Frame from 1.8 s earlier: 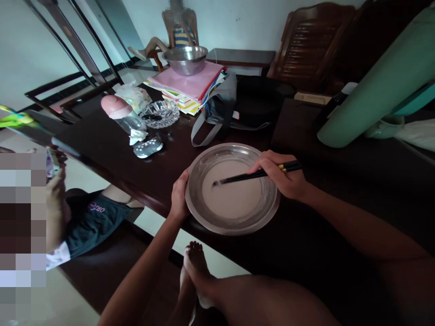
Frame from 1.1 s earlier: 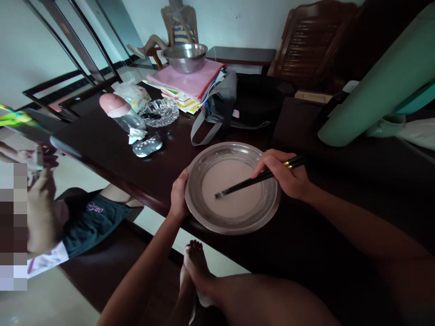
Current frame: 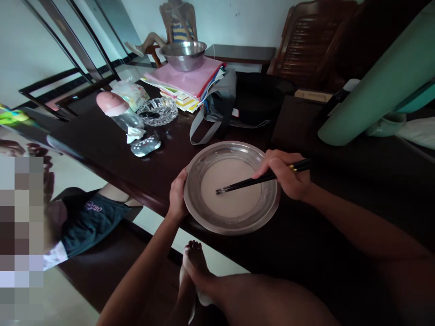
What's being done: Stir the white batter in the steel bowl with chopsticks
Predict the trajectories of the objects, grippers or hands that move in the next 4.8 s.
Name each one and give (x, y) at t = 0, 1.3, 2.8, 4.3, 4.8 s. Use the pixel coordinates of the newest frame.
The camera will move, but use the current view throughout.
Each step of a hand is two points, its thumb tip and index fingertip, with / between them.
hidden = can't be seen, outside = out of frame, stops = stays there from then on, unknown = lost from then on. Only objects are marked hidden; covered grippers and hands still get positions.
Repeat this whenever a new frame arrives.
pair of black chopsticks with gold bands: (264, 177) (277, 170) (267, 176) (260, 177) (274, 169)
right hand: (270, 159)/(258, 179) (283, 147)/(267, 170) (272, 152)/(260, 176) (265, 161)/(256, 180) (275, 151)/(263, 172)

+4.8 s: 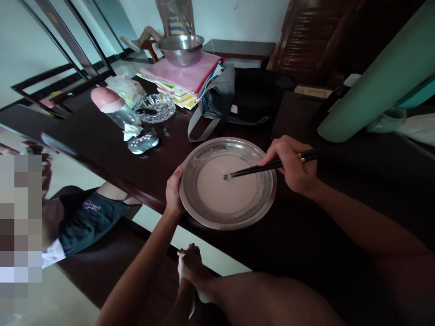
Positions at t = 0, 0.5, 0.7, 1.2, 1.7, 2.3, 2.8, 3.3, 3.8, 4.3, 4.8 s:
pair of black chopsticks with gold bands: (272, 166) (268, 174) (271, 165) (267, 175) (268, 163) (259, 170) (273, 165) (268, 175) (263, 165) (276, 171) (257, 172)
right hand: (273, 147)/(260, 169) (274, 146)/(261, 171) (272, 149)/(258, 170) (275, 147)/(260, 172) (272, 146)/(259, 167) (267, 149)/(256, 169) (275, 144)/(261, 167) (274, 147)/(260, 172) (269, 148)/(257, 169) (276, 145)/(263, 170) (264, 153)/(253, 173)

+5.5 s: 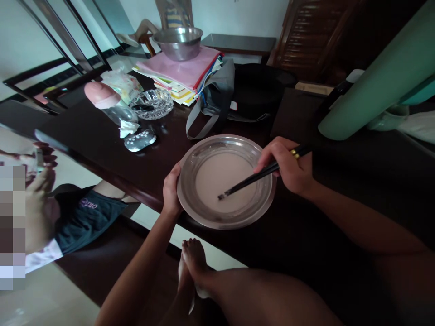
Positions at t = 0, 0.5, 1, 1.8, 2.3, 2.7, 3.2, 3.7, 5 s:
pair of black chopsticks with gold bands: (265, 173) (271, 160) (280, 165) (271, 171) (262, 166) (264, 163) (276, 164) (289, 166) (261, 168)
right hand: (275, 142)/(261, 165) (276, 141)/(260, 163) (282, 134)/(268, 159) (278, 140)/(264, 166) (271, 151)/(257, 171) (269, 148)/(256, 169) (279, 144)/(264, 169) (290, 139)/(273, 169) (269, 146)/(259, 169)

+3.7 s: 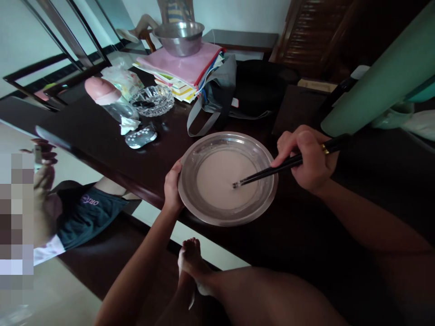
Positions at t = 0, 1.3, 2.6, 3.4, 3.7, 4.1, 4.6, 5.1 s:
pair of black chopsticks with gold bands: (290, 163) (261, 165) (279, 157) (287, 157) (273, 157) (278, 157) (280, 164) (264, 161)
right hand: (291, 135)/(274, 166) (270, 142)/(260, 166) (282, 137)/(266, 162) (288, 132)/(270, 159) (278, 138)/(263, 162) (283, 135)/(266, 161) (282, 136)/(268, 164) (271, 141)/(257, 163)

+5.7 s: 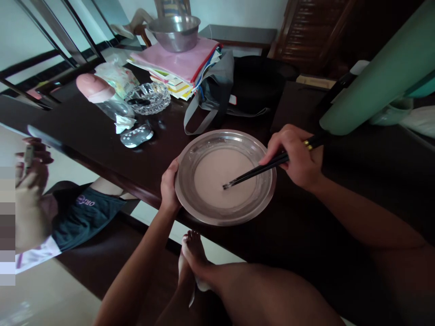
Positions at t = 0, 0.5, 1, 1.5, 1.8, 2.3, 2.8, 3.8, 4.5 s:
pair of black chopsticks with gold bands: (275, 163) (259, 163) (269, 156) (279, 161) (281, 156) (267, 165) (264, 155) (261, 162) (261, 158)
right hand: (279, 132)/(265, 159) (267, 141)/(254, 164) (270, 139)/(258, 162) (279, 131)/(263, 157) (281, 130)/(265, 156) (276, 135)/(260, 161) (271, 136)/(256, 157) stops

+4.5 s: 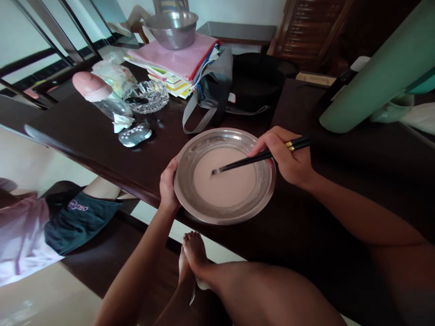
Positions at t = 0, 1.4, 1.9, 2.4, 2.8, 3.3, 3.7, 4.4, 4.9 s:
pair of black chopsticks with gold bands: (262, 157) (275, 159) (258, 158) (279, 152) (285, 152) (266, 162) (261, 164) (269, 162) (262, 158)
right hand: (272, 133)/(258, 157) (281, 128)/(262, 149) (267, 137)/(254, 158) (282, 129)/(266, 155) (286, 126)/(269, 154) (272, 136)/(259, 161) (269, 136)/(258, 161) (274, 130)/(264, 159) (265, 141)/(254, 162)

